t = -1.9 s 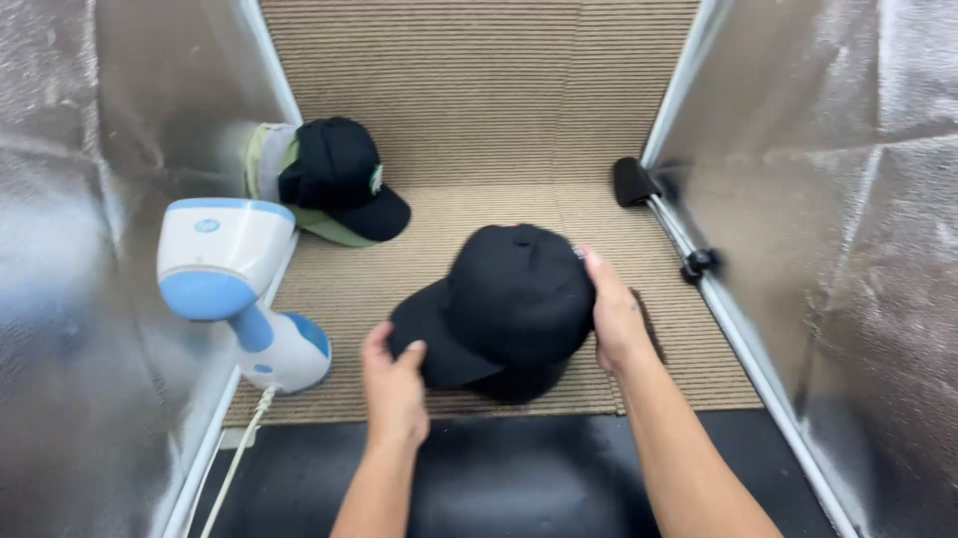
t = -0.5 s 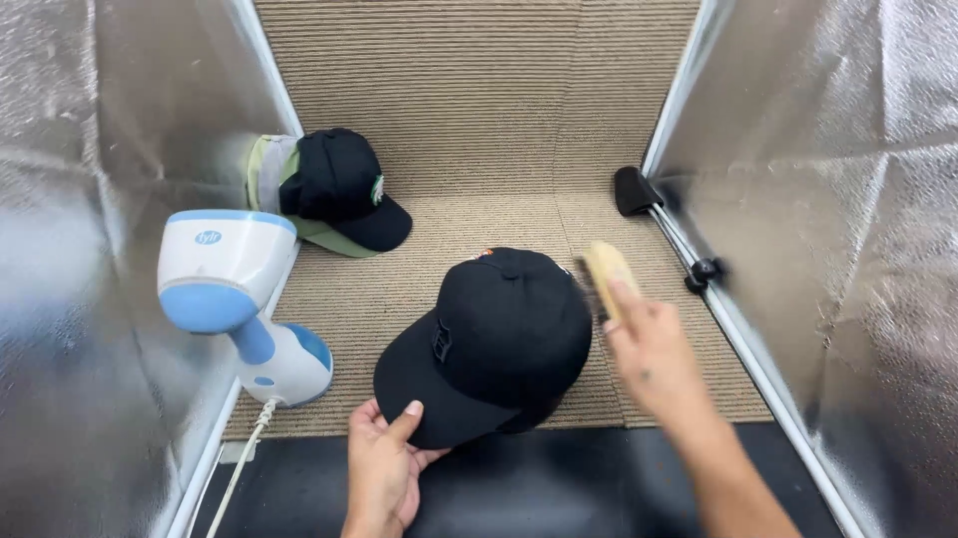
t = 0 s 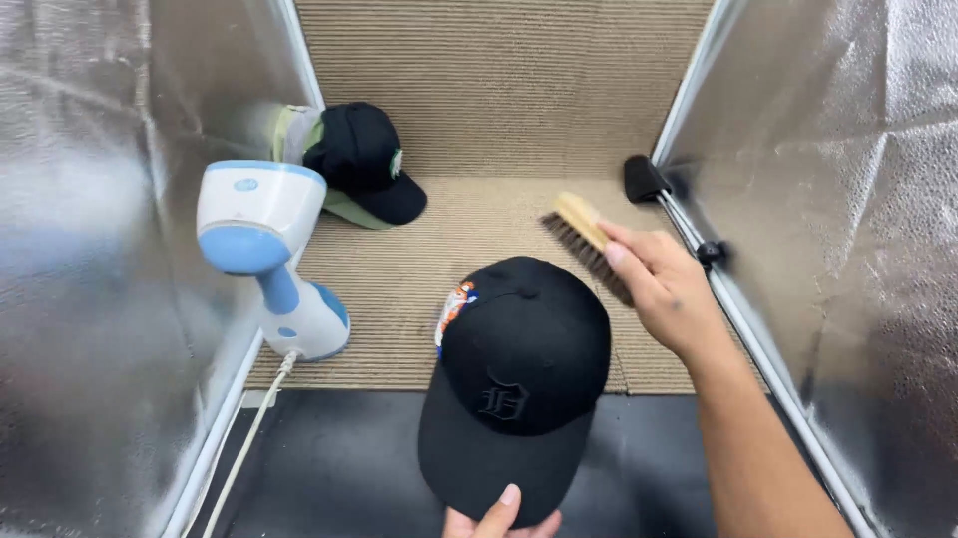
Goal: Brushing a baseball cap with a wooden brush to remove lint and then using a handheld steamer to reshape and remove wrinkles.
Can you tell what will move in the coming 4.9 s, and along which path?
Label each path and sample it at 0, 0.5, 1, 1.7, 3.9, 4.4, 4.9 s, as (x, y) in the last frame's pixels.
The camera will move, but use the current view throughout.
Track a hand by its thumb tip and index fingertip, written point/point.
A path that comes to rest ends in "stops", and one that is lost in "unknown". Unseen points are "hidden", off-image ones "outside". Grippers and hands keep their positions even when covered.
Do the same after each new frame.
black baseball cap with tiger patch: (516, 381) (535, 410) (528, 413) (538, 409) (532, 422) (528, 406) (515, 425)
wooden bristle brush: (588, 242) (541, 304) (504, 349) (587, 286) (531, 289) (617, 334) (594, 438)
left hand: (517, 488)/(476, 451) (539, 505)/(523, 482) (535, 521)/(511, 482) (538, 520)/(542, 512) (543, 516)/outside (535, 494)/(554, 530) outside/(524, 431)
right hand: (612, 264)/(598, 240) (568, 295)/(543, 273) (551, 338)/(526, 310) (598, 269)/(586, 269) (543, 272)/(527, 265) (644, 348)/(635, 315) (560, 486)/(648, 458)

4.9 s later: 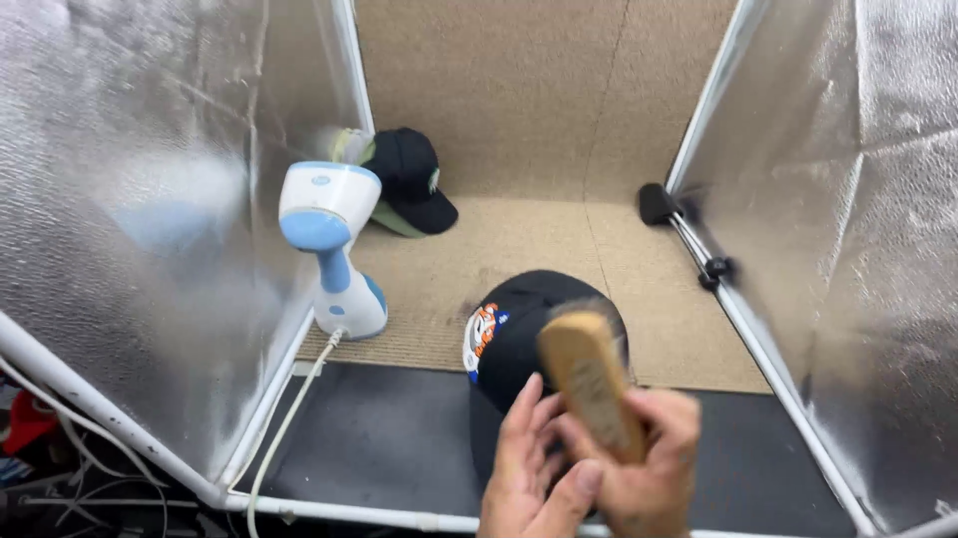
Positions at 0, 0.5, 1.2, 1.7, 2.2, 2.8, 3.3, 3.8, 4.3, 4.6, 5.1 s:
black baseball cap with tiger patch: (527, 374) (537, 398) (539, 383) stops
wooden bristle brush: (593, 383) (587, 298) (580, 254) (516, 258) (455, 318) (456, 330) (454, 326) (455, 325) (475, 294) (455, 324) (456, 314)
left hand: (590, 471)/(535, 385) (580, 324)/(593, 292) (574, 279)/(578, 252) (521, 281)/(515, 258) (452, 335)/(445, 309) (453, 341)/(447, 323) (450, 335)/(441, 319) (451, 335)/(442, 319) (476, 314)/(464, 284) (462, 309)/(455, 336) (457, 321)/(450, 312)
right hand: (564, 430)/(638, 401) (547, 397)/(563, 353) (513, 400)/(562, 330) stops

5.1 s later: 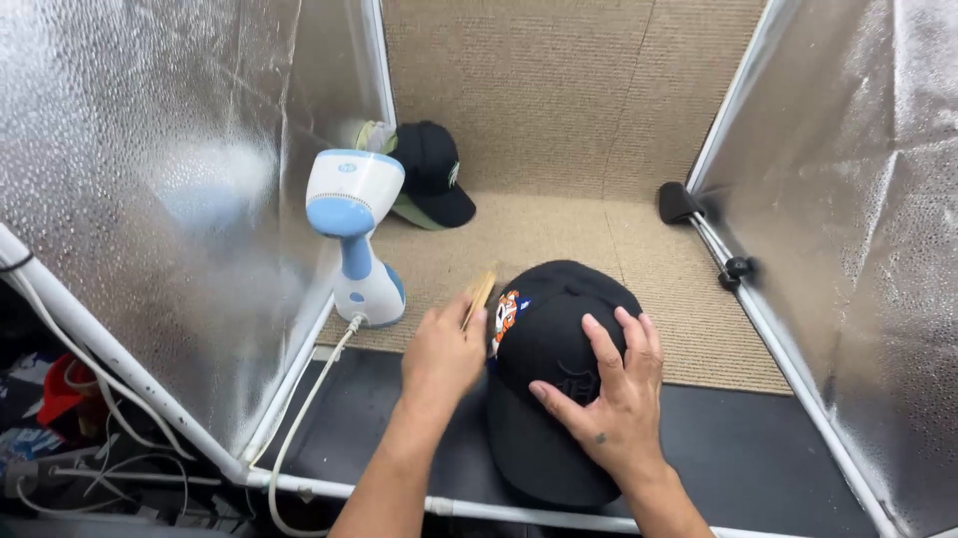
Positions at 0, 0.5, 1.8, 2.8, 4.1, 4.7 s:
wooden bristle brush: (477, 303) (547, 245) (476, 314) (505, 273) (570, 244) (608, 250)
left hand: (479, 310)/(471, 301) (554, 275)/(550, 247) (472, 323)/(463, 320) (506, 267)/(507, 278) (513, 442)/(492, 416) (505, 443)/(485, 422)
right hand: (537, 385)/(588, 323) (538, 385)/(588, 322) (541, 388)/(590, 326) (543, 386)/(590, 325) (565, 229)/(581, 242) (620, 238)/(619, 259)

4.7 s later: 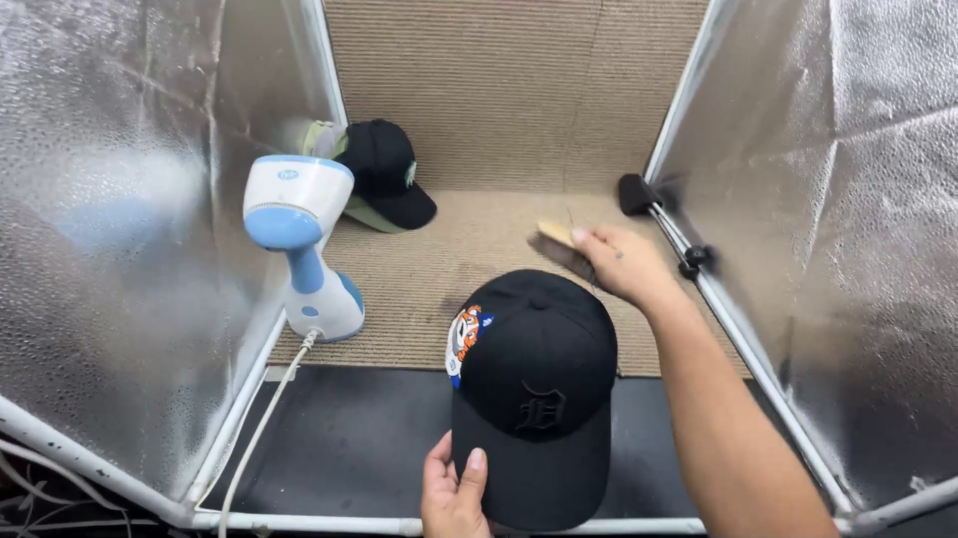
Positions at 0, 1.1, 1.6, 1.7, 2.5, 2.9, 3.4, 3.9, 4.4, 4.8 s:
wooden bristle brush: (569, 248) (622, 309) (626, 347) (608, 307) (612, 268) (464, 437) (686, 408) (587, 415) (532, 320) (609, 300)
left hand: (476, 454)/(455, 432) (478, 449)/(462, 428) (480, 453)/(458, 430) (478, 452)/(458, 429) (474, 449)/(479, 440) (490, 495)/(481, 452) (483, 484)/(478, 446) (491, 482)/(479, 439) (495, 485)/(471, 450) (491, 487)/(467, 451)
right hand: (579, 236)/(580, 256) (632, 300)/(625, 304) (640, 323)/(624, 332) (630, 311)/(622, 285) (605, 296)/(614, 263) (459, 472)/(466, 430) (690, 449)/(714, 408) (609, 462)/(617, 426) (551, 361)/(554, 316) (578, 287)/(599, 312)

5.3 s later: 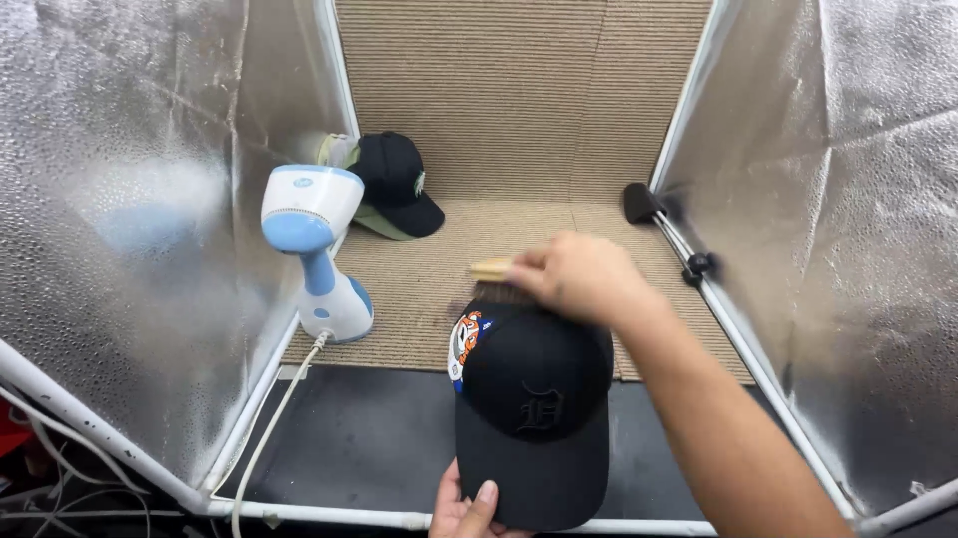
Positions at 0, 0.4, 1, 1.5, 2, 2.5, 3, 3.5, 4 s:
wooden bristle brush: (512, 282) (445, 335) (530, 247) (543, 278) (606, 323) (633, 380) (675, 376) stops
left hand: (490, 486)/(470, 447) (491, 482)/(471, 450) (488, 483)/(473, 460) (490, 487)/(475, 464) (491, 480)/(478, 459) (489, 473)/(476, 454) (477, 477)/(452, 439) (480, 322)/(444, 324) (469, 309)/(460, 325)
right hand: (505, 272)/(517, 279) (443, 353)/(476, 337) (530, 232)/(552, 255) (552, 257)/(549, 279) (635, 315)/(609, 310) (648, 357)/(643, 382) (708, 367)/(712, 386) (592, 316)/(596, 326) (583, 307)/(587, 347)

